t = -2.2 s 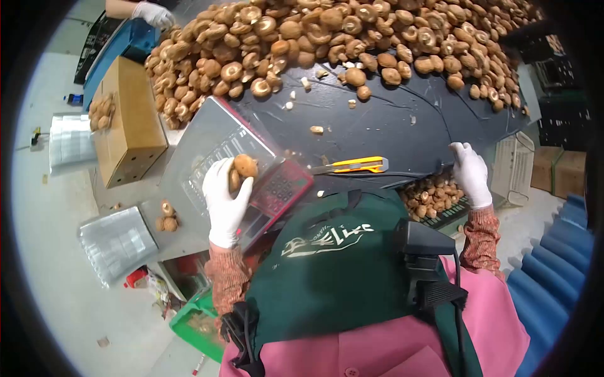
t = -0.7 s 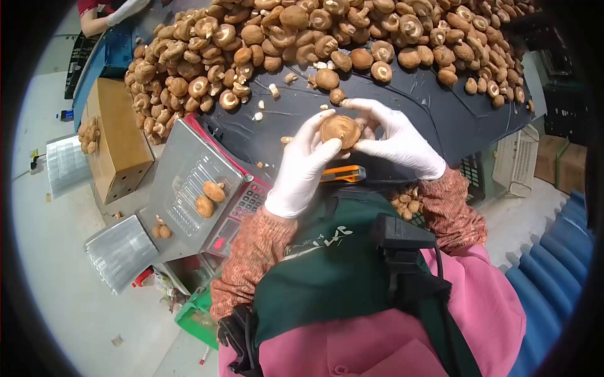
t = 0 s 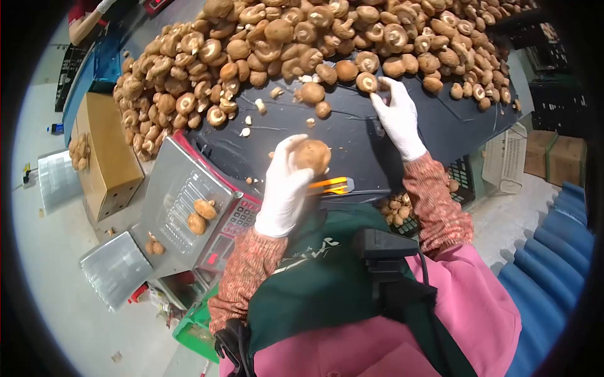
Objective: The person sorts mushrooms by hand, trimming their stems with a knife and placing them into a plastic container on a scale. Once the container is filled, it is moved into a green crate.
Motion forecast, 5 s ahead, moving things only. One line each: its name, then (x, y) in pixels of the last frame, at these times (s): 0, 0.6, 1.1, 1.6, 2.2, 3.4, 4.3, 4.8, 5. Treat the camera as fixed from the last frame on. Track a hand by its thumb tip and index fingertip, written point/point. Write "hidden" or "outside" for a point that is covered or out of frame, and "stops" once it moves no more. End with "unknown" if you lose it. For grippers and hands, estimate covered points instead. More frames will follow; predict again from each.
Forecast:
wide brown mushroom: (312, 156) (323, 163) (172, 203) (183, 199) (182, 201) hidden hidden hidden hidden
round tan mushroom: (367, 83) (363, 86) (206, 177) (197, 181) stops
brown shiitake mushroom: (367, 62) (367, 62) (367, 62) (367, 62) (367, 62) (367, 62) (337, 136) (294, 175) (292, 176)
left hand: (312, 172)/(305, 135) (326, 179)/(318, 141) (186, 209)/(158, 200) (185, 207)/(166, 197) (180, 216)/(163, 207) (301, 217)/(303, 212) (327, 183)/(309, 133) (310, 185)/(288, 151) (306, 187)/(293, 156)
right hand: (373, 95)/(380, 81) (377, 92)/(363, 73) (208, 196)/(197, 170) (256, 140)/(251, 123) (371, 85)/(372, 76) (399, 166)/(399, 146) (354, 147)/(326, 126) (346, 82)/(358, 60) (353, 83)/(363, 59)

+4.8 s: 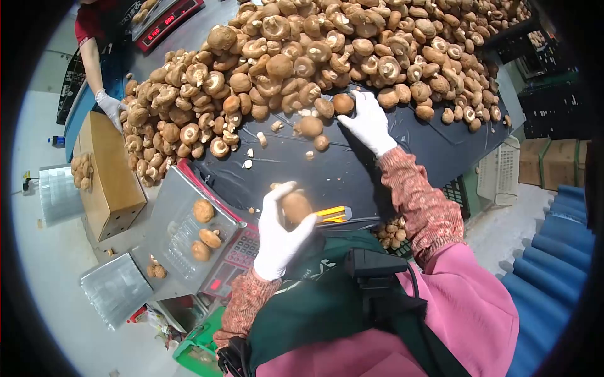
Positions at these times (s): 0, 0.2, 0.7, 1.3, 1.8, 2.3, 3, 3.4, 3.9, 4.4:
yellow utility knife: (328, 216) (328, 216) (328, 216) (328, 216) (328, 216) (328, 216) (328, 216) (328, 216) (328, 216) (314, 215)
brown shiitake mushroom: (296, 207) (295, 208) (285, 212) (245, 231) (214, 246) (180, 240) stops
reddish-brown mushroom: (343, 104) (351, 104) (303, 178) (278, 196) (196, 216) (189, 225) stops
brown mushroom with pale underside: (311, 126) (311, 126) (311, 126) (311, 126) (311, 126) (311, 126) (311, 126) (312, 122) (288, 178) (253, 202)
left hand: (312, 217)/(291, 185) (308, 219)/(296, 190) (290, 205)/(294, 197) (279, 211)/(278, 193) (182, 227)/(201, 205) (189, 232)/(177, 225) (158, 267)/(157, 256) (172, 275)/(168, 267) (270, 217)/(254, 178) (235, 217)/(250, 183)
right hand: (343, 115)/(354, 94) (350, 117)/(358, 93) (316, 188)/(306, 160) (313, 205)/(318, 201) (328, 188)/(323, 181) (327, 188)/(322, 181) (348, 146)/(349, 143) (305, 134)/(314, 111) (299, 169)/(278, 179) (312, 222)/(309, 210)

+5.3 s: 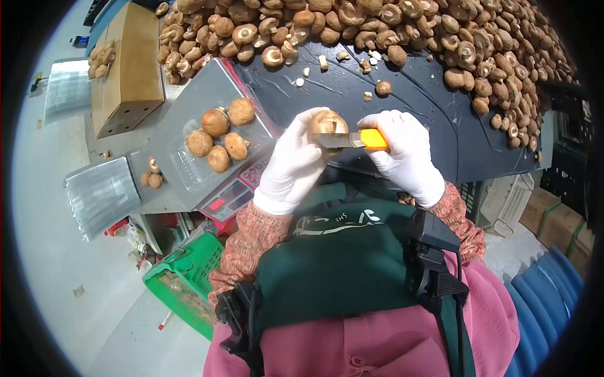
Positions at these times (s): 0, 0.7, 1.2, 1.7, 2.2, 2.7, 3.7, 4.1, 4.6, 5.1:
yellow utility knife: (368, 139) (370, 151) (354, 158) (371, 152) (371, 152) (371, 152) (403, 151) (359, 138) (389, 135) (366, 145)
brown mushroom with pale underside: (327, 129) (317, 121) (320, 122) (397, 147) hidden hidden hidden hidden hidden hidden
brown mushroom with ragged stem: (397, 56) (397, 56) (397, 56) (397, 56) (397, 56) (393, 83) (316, 116) (322, 125) (322, 121) (316, 122)
left hand: (314, 147)/(326, 107) (288, 133)/(314, 104) (295, 131)/(314, 102) (350, 143)/(364, 139) (350, 138)/(360, 134) (357, 138)/(349, 109) (300, 121)/(319, 99) (315, 138)/(325, 109) (334, 141)/(316, 97) (333, 148)/(294, 98)
right hand: (371, 142)/(367, 127) (374, 157)/(378, 148) (359, 158)/(360, 144) (396, 159)/(393, 133) (405, 77)/(415, 58) (417, 83)/(392, 72) (386, 145)/(387, 134) (350, 141)/(350, 123) (377, 139)/(380, 124) (353, 147)/(354, 132)

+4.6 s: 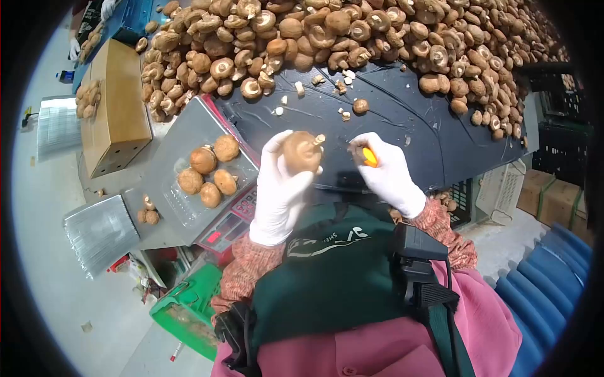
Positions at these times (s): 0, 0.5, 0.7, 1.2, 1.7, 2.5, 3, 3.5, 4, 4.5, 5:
yellow utility knife: (368, 156) (348, 168) (347, 167) (357, 177) (375, 158) (324, 176) (331, 175) (330, 175) (336, 172) stops
brown mushroom with ragged stem: (302, 153) (296, 155) (299, 156) (299, 158) (300, 164) (189, 210) hidden hidden hidden (192, 210) (192, 210)
light brown mushroom: (428, 84) (428, 84) (428, 84) (428, 84) (428, 84) (428, 84) (428, 84) (428, 84) (429, 83) (413, 97) (304, 135)
left hand: (314, 172)/(294, 130) (314, 177)/(273, 134) (320, 180)/(283, 133) (316, 183)/(278, 141) (323, 189)/(282, 143) (196, 211)/(173, 206) (198, 184)/(178, 175) (197, 183)/(180, 172) (193, 181)/(176, 163) (322, 163)/(318, 130) (287, 144)/(307, 123)
right hand: (358, 159)/(358, 145) (335, 172)/(333, 158) (336, 170)/(333, 155) (345, 179)/(343, 164) (361, 160)/(363, 148) (330, 185)/(321, 170) (339, 173)/(331, 157) (347, 154)/(342, 138) (422, 87)/(440, 77) (434, 97)/(408, 91) (429, 71)/(444, 57)

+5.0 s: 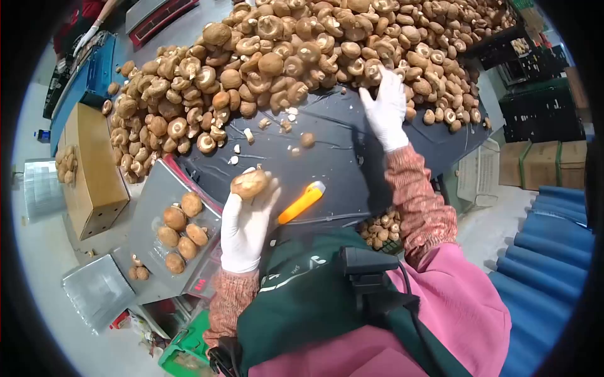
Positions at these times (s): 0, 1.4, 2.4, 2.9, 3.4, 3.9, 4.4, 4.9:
yellow utility knife: (298, 205) (298, 205) (298, 205) (298, 205) (298, 205) (328, 196) (292, 225) (313, 221)
light brown mushroom: (249, 184) (150, 252) (156, 243) stops
large brown mushroom: hidden (294, 159) (246, 206) (258, 203) (238, 222) (222, 231) (241, 242) (250, 241)
left hand: (233, 196)/(251, 171) (156, 257)/(138, 252) (215, 218)/(237, 197) (220, 241)/(233, 199) (240, 243)/(226, 205) (196, 250)/(216, 220) (230, 265)/(235, 224) (242, 263)/(244, 223)
right hand: (363, 89)/(375, 71) (300, 160)/(289, 147) (279, 192)/(276, 203) (270, 197)/(261, 187) (271, 216)/(264, 202) (314, 205)/(311, 194) (281, 234)/(273, 224) (294, 230)/(294, 221)

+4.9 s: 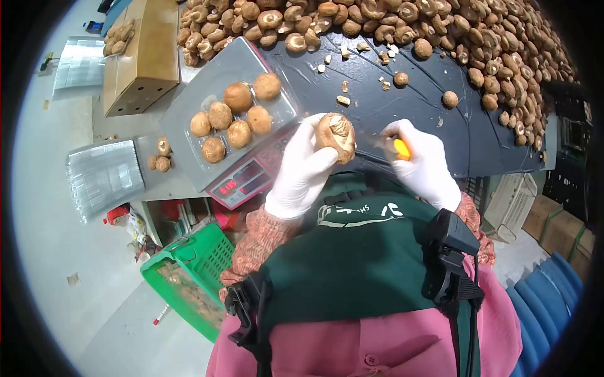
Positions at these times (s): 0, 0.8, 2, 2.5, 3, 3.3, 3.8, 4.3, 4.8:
yellow utility knife: (400, 148) (404, 144) (388, 143) (369, 153) (367, 151) (367, 144) (343, 136) (348, 128) (363, 125)
large brown mushroom: (335, 138) (334, 132) (327, 138) (239, 110) (274, 108) stops
left hand: (331, 149)/(335, 116) (353, 160)/(321, 105) (346, 160)/(302, 129) (259, 121)/(220, 103) (263, 119)/(236, 90) (226, 128)/(215, 114) (169, 160)/(159, 153) (283, 128)/(268, 95) (289, 127)/(273, 91)
right hand: (384, 146)/(389, 136) (380, 144)/(385, 136) (375, 146)/(380, 132) (373, 159)/(375, 145) (371, 162)/(370, 147) (366, 151)/(360, 145) (351, 142)/(337, 125) (358, 134)/(358, 124) (466, 91)/(455, 81)

